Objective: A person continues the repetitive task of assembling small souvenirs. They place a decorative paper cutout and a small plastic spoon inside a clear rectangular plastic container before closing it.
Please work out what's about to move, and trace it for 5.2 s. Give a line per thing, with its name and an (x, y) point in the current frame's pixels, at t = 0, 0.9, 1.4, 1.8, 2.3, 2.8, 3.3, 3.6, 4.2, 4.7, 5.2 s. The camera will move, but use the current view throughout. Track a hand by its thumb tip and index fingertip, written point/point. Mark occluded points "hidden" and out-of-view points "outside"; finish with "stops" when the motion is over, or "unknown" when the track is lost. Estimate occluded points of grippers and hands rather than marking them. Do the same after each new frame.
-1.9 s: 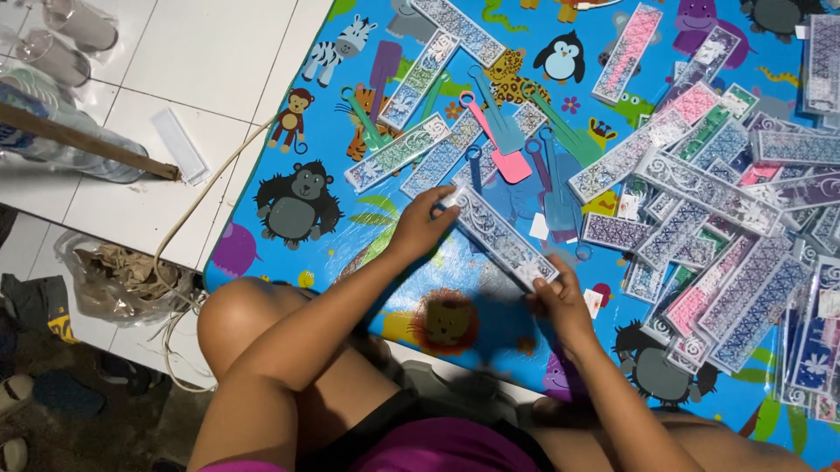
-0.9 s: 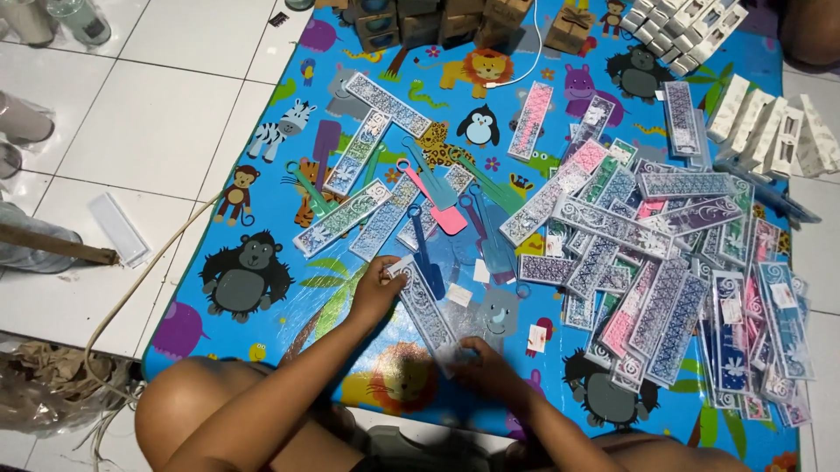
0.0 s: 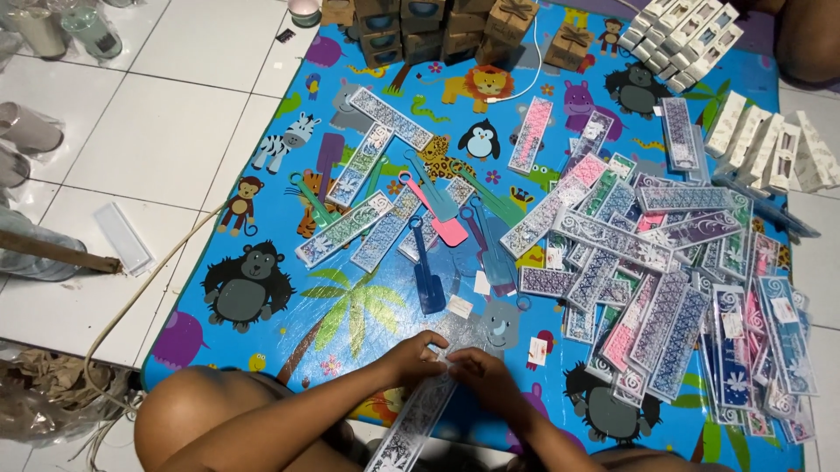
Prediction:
clear patterned rectangular case: (417, 414) (418, 375) (434, 338) (427, 328) stops
light blue plastic spoon set: (496, 252) (496, 252) (496, 252) (496, 252) (496, 252) (496, 252) (496, 252) (496, 252) (496, 252) (505, 282) (504, 287)
left hand: (444, 367)/(446, 350) (441, 358)/(438, 356) (459, 347)/(449, 333) (447, 345)/(439, 316) (447, 345)/(437, 312) (442, 348)/(438, 310) (441, 349)/(439, 315) stops
right hand: (451, 371)/(448, 361) (474, 341)/(475, 342) (488, 339)/(487, 334) (489, 332)/(479, 322) (488, 328)/(479, 319) (484, 328)/(479, 331) (473, 341)/(474, 344) (472, 344)/(480, 345) (508, 331)/(523, 305) (488, 341)/(493, 331) (494, 339)/(484, 326)

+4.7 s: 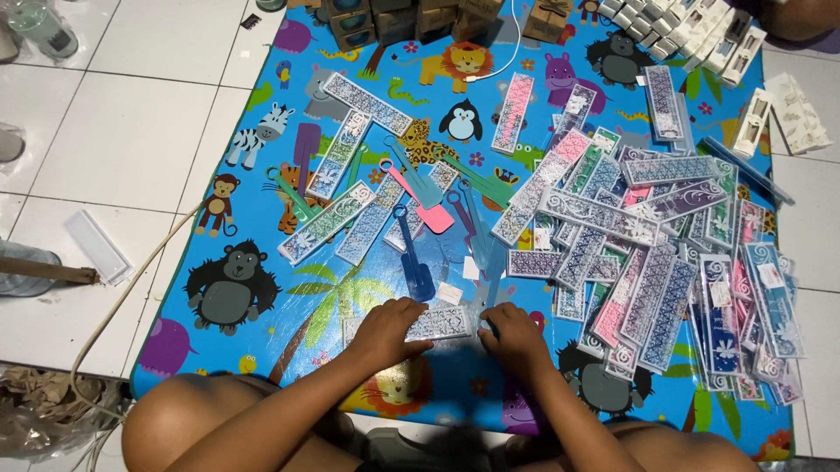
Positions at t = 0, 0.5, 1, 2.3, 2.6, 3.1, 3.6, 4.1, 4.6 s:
clear patterned rectangular case: (413, 325) (413, 327) (416, 326) (390, 277) (380, 279) (372, 276) (370, 278) (374, 283) (390, 296)
light blue plastic spoon set: (492, 270) (491, 275) (507, 296) (488, 295) (491, 278) (505, 279) (503, 281) (493, 287) (485, 297)
left hand: (432, 346)/(424, 308) (432, 348)/(425, 310) (432, 349)/(426, 310) (406, 291)/(401, 253) (400, 290)/(401, 254) (393, 288)/(397, 253) (392, 290)/(397, 257) (395, 298)/(402, 265) (409, 311)/(424, 280)
right hand: (479, 330)/(483, 318) (484, 326)/(473, 315) (467, 348)/(467, 336) (507, 303)/(507, 287) (516, 302)/(526, 280) (553, 284)/(549, 279) (548, 287)/(545, 282) (538, 290)/(535, 285) (529, 291)/(526, 284)

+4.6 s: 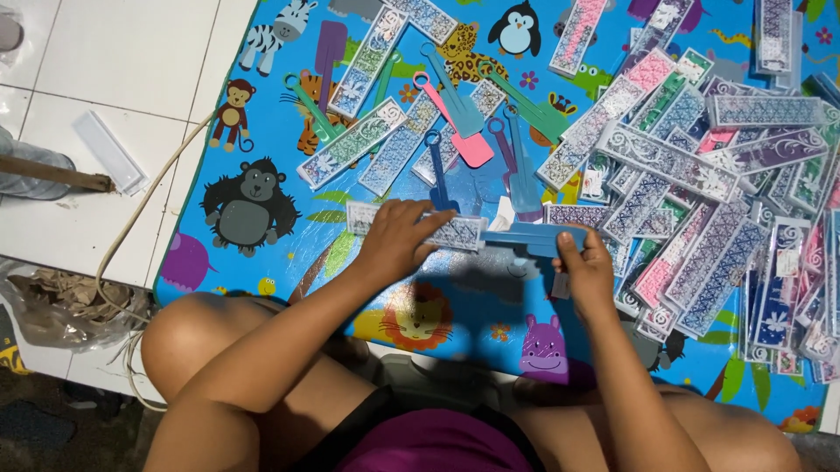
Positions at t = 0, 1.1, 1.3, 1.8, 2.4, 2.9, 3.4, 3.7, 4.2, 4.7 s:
clear patterned rectangular case: (415, 227) (425, 245) (426, 244) (470, 201) (485, 201) (490, 212) stops
light blue plastic spoon set: (521, 237) (509, 243) (508, 241) (549, 216) (572, 213) (580, 216) (573, 222) (573, 221) (576, 219) (582, 221)
left hand: (434, 245)/(454, 213) (450, 260)/(464, 226) (449, 261)/(461, 222) (415, 169)/(391, 139) (433, 200)/(432, 193) (438, 215)/(436, 206) (438, 220)/(433, 215) (433, 213)/(434, 206) (427, 210)/(427, 200) (428, 215)/(428, 200)
right hand: (567, 235)/(565, 227) (546, 237)/(543, 224) (544, 245)/(543, 223) (578, 231)/(585, 209) (599, 223)/(614, 205) (614, 220)/(630, 200) (591, 227)/(608, 208) (591, 226)/(606, 208) (593, 228)/(607, 210) (604, 230)/(623, 211)

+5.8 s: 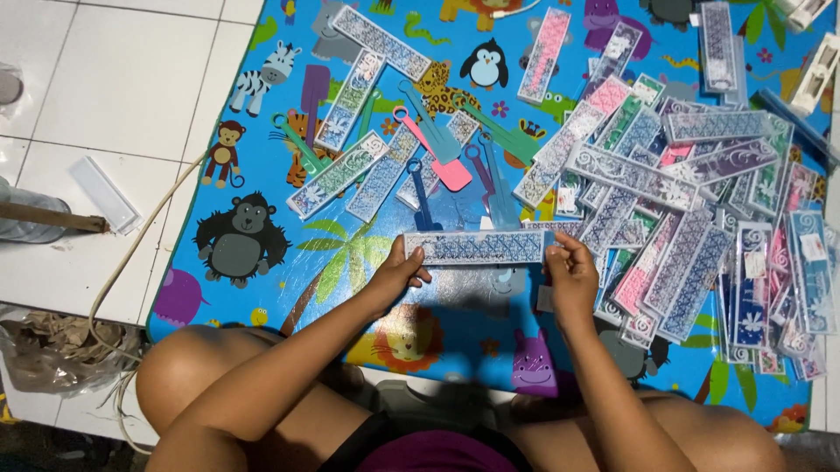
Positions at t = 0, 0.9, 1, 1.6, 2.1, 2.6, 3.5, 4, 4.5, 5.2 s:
clear patterned rectangular case: (474, 248) (470, 256) (471, 256) (471, 256) (470, 259) (470, 260) (471, 258) (467, 254) (469, 256) (444, 285)
left hand: (419, 249)/(417, 240) (423, 257)/(413, 248) (424, 258)/(412, 248) (423, 257)/(403, 251) (428, 260)/(405, 254) (426, 265)/(414, 257) (421, 257)/(415, 253) (416, 245)/(412, 240) (428, 258)/(412, 245) (432, 303)/(433, 265)
right hand: (554, 251)/(558, 236) (516, 261)/(541, 251) (516, 261)/(541, 250) (519, 260)/(540, 247) (518, 259)/(538, 247) (518, 262)/(538, 250) (523, 259)/(532, 253) (524, 257)/(531, 252) (528, 263)/(530, 259) (506, 279)/(500, 273)

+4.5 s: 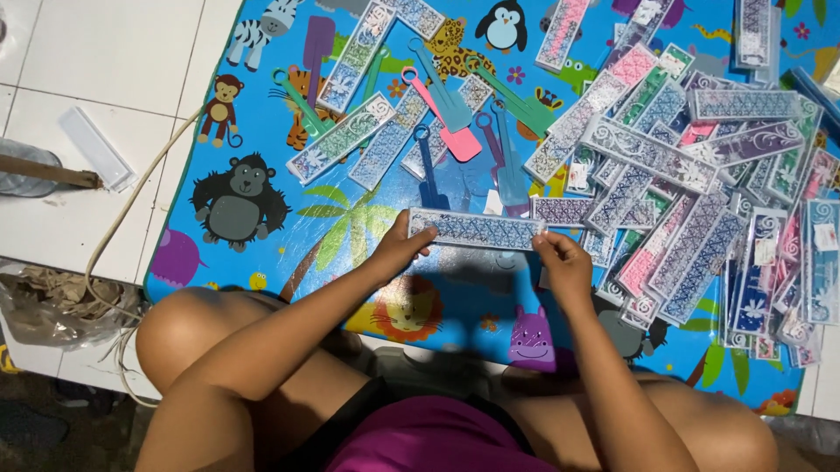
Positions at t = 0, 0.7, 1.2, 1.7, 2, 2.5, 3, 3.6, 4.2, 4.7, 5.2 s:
clear patterned rectangular case: (476, 231) (448, 259) (443, 243) (443, 242) (442, 243) (442, 239) (443, 252) (449, 240) stops
small white paper card: hidden (555, 269) (555, 269) (555, 269) (555, 269) (543, 270) (509, 248) (527, 234) (506, 241) (516, 238) (518, 231)
small white paper card: hidden (495, 219) (495, 219) (521, 237) stops
left hand: (434, 231)/(417, 216) (435, 277)/(438, 238) (433, 266)/(425, 233) (432, 265)/(425, 232) (434, 266)/(426, 233) (434, 265)/(427, 229) (433, 275)/(435, 237) (438, 262)/(435, 222) stops
right hand: (537, 240)/(539, 236) (512, 256)/(506, 250) (526, 248)/(539, 220) (534, 241)/(537, 239) (552, 279)/(555, 252) (539, 267)/(546, 256) (509, 248)/(507, 238) (526, 233)/(525, 229) (506, 243)/(509, 232) (520, 235)/(517, 232) (523, 230)/(521, 227)

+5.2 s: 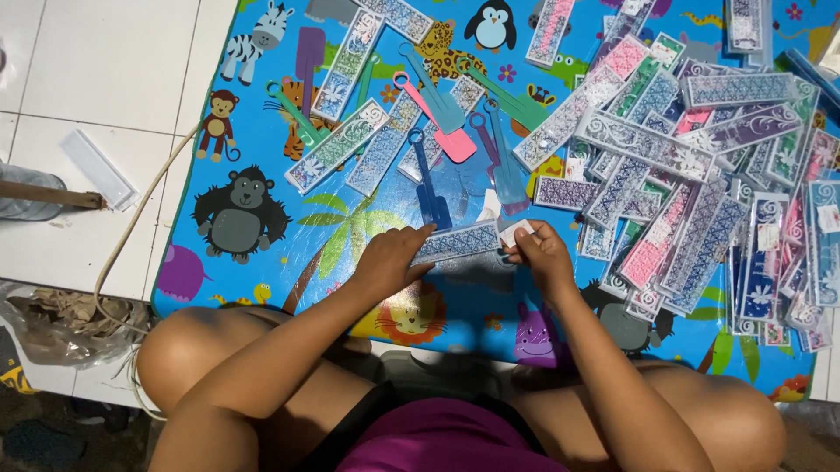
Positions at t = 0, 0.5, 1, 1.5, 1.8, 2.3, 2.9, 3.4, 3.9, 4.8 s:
clear patterned rectangular case: (440, 246) (448, 255) (446, 247) (438, 245) (437, 252) (437, 255) (461, 240) (429, 185) (441, 262) hidden
small white paper card: (514, 233) (504, 240) (500, 231) (484, 231) (480, 239) (475, 247) (505, 228) (439, 152) hidden hidden
left hand: (432, 268)/(432, 229) (435, 277)/(435, 234) (435, 274)/(433, 231) (434, 270)/(430, 230) (433, 271)/(431, 233) (433, 275)/(430, 235) (435, 265)/(430, 236) (406, 236)/(408, 228) (430, 269)/(432, 257) (363, 294)/(394, 247)
right hand: (519, 231)/(518, 229) (516, 232)/(509, 229) (512, 231)/(514, 225) (502, 241)/(504, 232) (494, 246)/(501, 240) (495, 247)/(500, 242) (529, 229)/(539, 221) (516, 239)/(525, 217) (471, 280)/(466, 249) (511, 310)/(501, 258)

